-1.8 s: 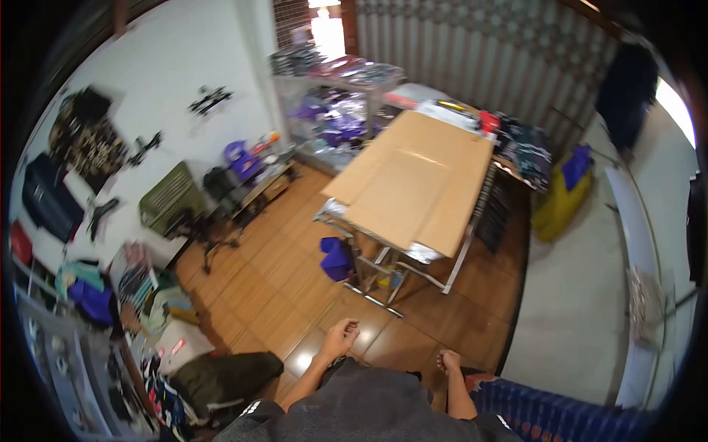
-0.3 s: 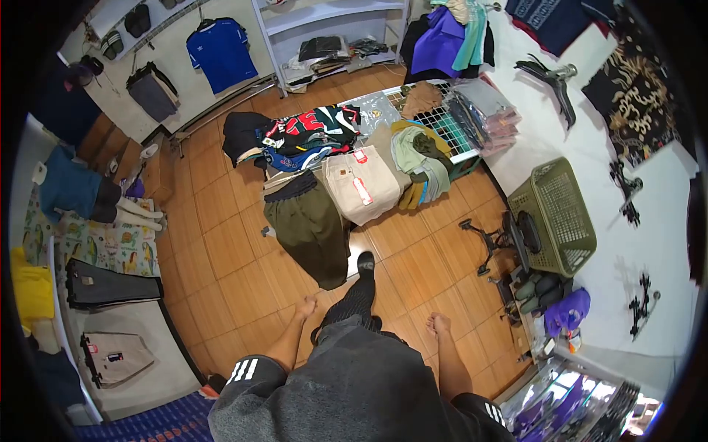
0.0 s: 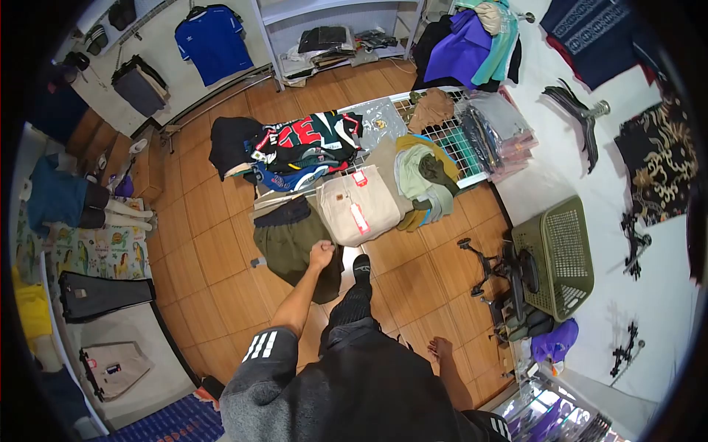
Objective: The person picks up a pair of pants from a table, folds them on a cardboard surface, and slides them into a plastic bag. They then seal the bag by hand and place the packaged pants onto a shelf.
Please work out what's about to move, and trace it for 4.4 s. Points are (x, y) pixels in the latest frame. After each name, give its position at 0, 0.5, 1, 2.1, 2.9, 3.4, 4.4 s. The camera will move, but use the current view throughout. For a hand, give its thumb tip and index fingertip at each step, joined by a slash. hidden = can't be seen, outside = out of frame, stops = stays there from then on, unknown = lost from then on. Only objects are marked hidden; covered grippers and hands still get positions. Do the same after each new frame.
beige pants with tags: (358, 206) (361, 205) (370, 197) (389, 404) outside outside outside
left hand: (332, 247)/(329, 244) (327, 193)/(320, 191) (361, 211)/(357, 210) outside outside outside outside
right hand: (435, 337)/(432, 339) (451, 280)/(449, 282) (450, 258)/(447, 258) (370, 384)/(365, 391) outside outside outside

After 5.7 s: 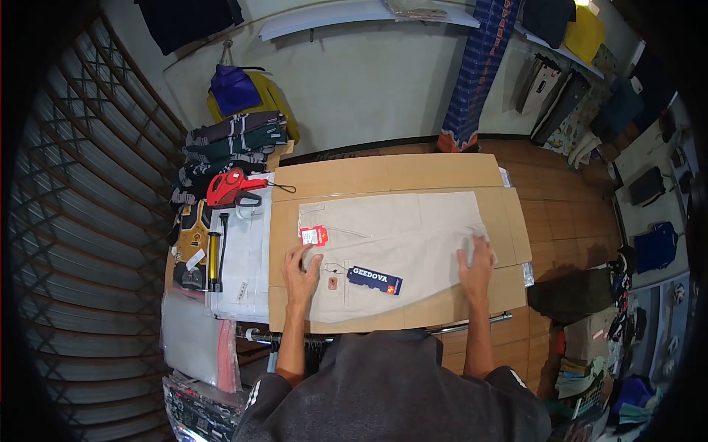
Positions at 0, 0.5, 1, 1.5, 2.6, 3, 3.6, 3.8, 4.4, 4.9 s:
beige pants with tags: (389, 250) (389, 250) (392, 250) (331, 305) (340, 258) (338, 254) (343, 240) (341, 240) (335, 239) (335, 239)
cardboard folding board: (395, 241) (399, 241) (409, 233) (377, 237) (396, 236) stops
left hand: (318, 257)/(310, 246) (302, 270)/(294, 259) (300, 277)/(294, 265) (284, 290)/(279, 282) (358, 289)/(333, 264) (346, 273)/(309, 255) unknown
right hand: (460, 253)/(474, 235) (525, 250)/(541, 250) (495, 267)/(480, 246) (356, 284)/(358, 256) (365, 224)/(359, 210) (365, 234)/(363, 220) (373, 283)/(380, 261) (372, 283)/(379, 261) (343, 250)/(344, 225) (329, 249)/(333, 224)

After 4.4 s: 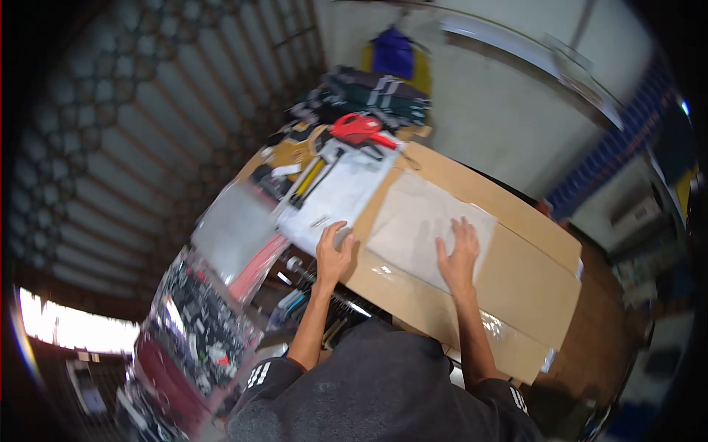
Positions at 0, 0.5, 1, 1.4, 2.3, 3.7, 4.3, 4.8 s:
clear plastic bag: hidden (234, 240) (237, 238) (271, 226) (510, 291) (585, 324) (582, 321) (565, 310)
left hand: (351, 236)/(344, 225) (264, 254)/(256, 244) (240, 252)/(238, 251) (285, 223)/(277, 219) (529, 309)/(525, 302) (588, 283)/(586, 275) (585, 276)/(584, 272) (543, 251)/(544, 248)
right hand: (439, 242)/(454, 222) (423, 235)/(439, 216) (423, 234)/(439, 217) (434, 243)/(444, 227) (549, 284)/(552, 273) (567, 349)/(568, 351) (558, 352)/(560, 353) (511, 329)/(512, 332)

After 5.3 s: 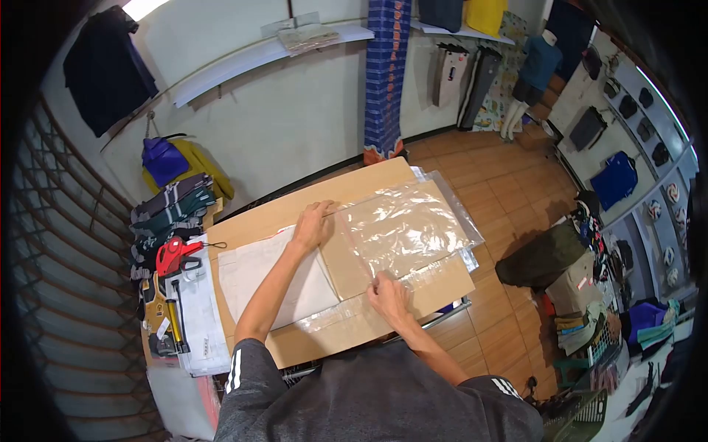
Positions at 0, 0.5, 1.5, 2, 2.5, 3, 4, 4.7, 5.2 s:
beige pants with tags: (277, 282) (275, 279) (307, 258) (311, 257) (325, 255) (339, 251) (407, 232) (418, 226) (424, 223)
left hand: (329, 217)/(331, 203) (310, 268)/(300, 243) (351, 258)/(345, 232) (355, 291)/(346, 259) (328, 275)/(318, 253) (321, 282)/(305, 264) (374, 286)/(358, 248) (366, 278)/(356, 262) (367, 275)/(356, 266)
right hand: (372, 286)/(379, 284) (359, 250)/(364, 248) (371, 273)/(373, 266) (371, 285)/(377, 281) (370, 281)/(375, 280) (367, 280)/(370, 280) (433, 267)/(436, 267) (468, 218)/(471, 215) (460, 211)/(457, 208)

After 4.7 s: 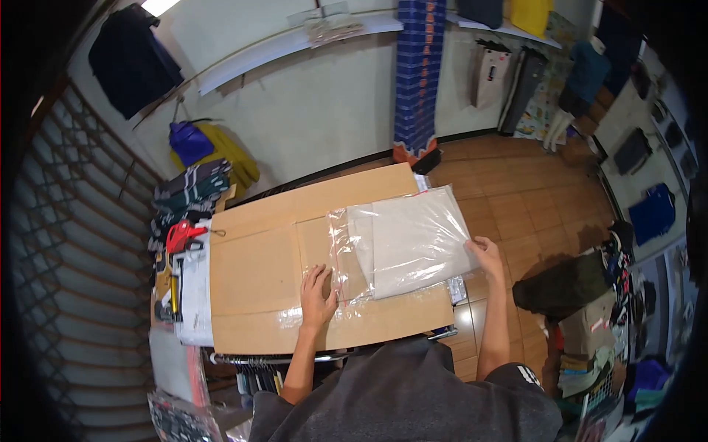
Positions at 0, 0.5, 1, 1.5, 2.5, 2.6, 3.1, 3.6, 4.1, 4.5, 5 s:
beige pants with tags: (412, 241) (416, 240) (516, 198) (511, 177) (389, 240) (392, 238) (392, 241) (388, 252) (389, 264) stops
clear plastic bag: (404, 242) (406, 242) (510, 200) (505, 179) (391, 254) (394, 250) (393, 252) (391, 262) (390, 273) stops
left hand: (337, 289)/(329, 272) (336, 287)/(326, 276) (337, 286)/(328, 277) (377, 275)/(360, 256) (358, 311)/(358, 307) (358, 305)/(359, 301) (357, 309)/(354, 301) (342, 320)/(333, 309) (336, 325)/(330, 317) stops
right hand: (467, 242)/(474, 238) (457, 233)/(456, 228) (550, 187)/(556, 174) (552, 175)/(546, 156) (426, 295)/(428, 287) (427, 317)/(429, 308) (423, 310)/(430, 298) (450, 305)/(448, 308) (447, 318)/(444, 321) (444, 318)/(442, 322) (441, 317)/(438, 322)

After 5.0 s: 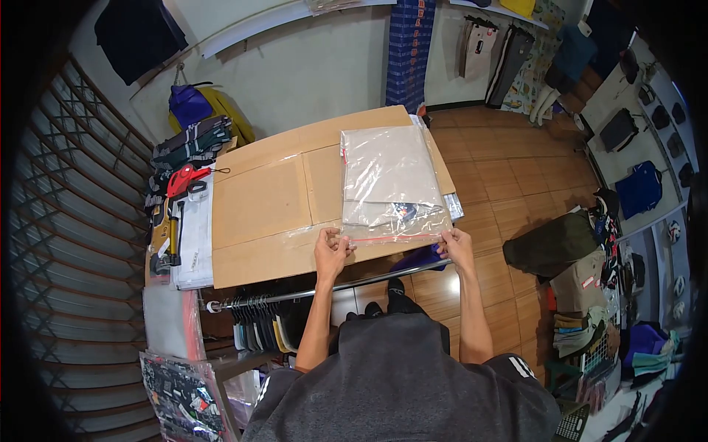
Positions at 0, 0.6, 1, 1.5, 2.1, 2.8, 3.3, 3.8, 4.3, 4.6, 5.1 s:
left hand: (346, 236)/(338, 232) (352, 236)/(342, 229) (358, 235)/(350, 228) (360, 235)/(355, 231) (367, 234)/(361, 230) (375, 234)/(369, 229) (378, 234)/(373, 230) (381, 238)/(374, 230) (377, 237)/(369, 228) (339, 228)/(322, 219) (349, 212)/(338, 209)
right hand: (443, 229)/(440, 236) (438, 229)/(435, 234) (434, 230)/(432, 236) (432, 229)/(430, 235) (427, 230)/(424, 236) (419, 229)/(416, 239) (416, 230)/(412, 239) (412, 231)/(410, 239) (411, 230)/(409, 238) (449, 211)/(449, 215) (433, 212)/(438, 203)

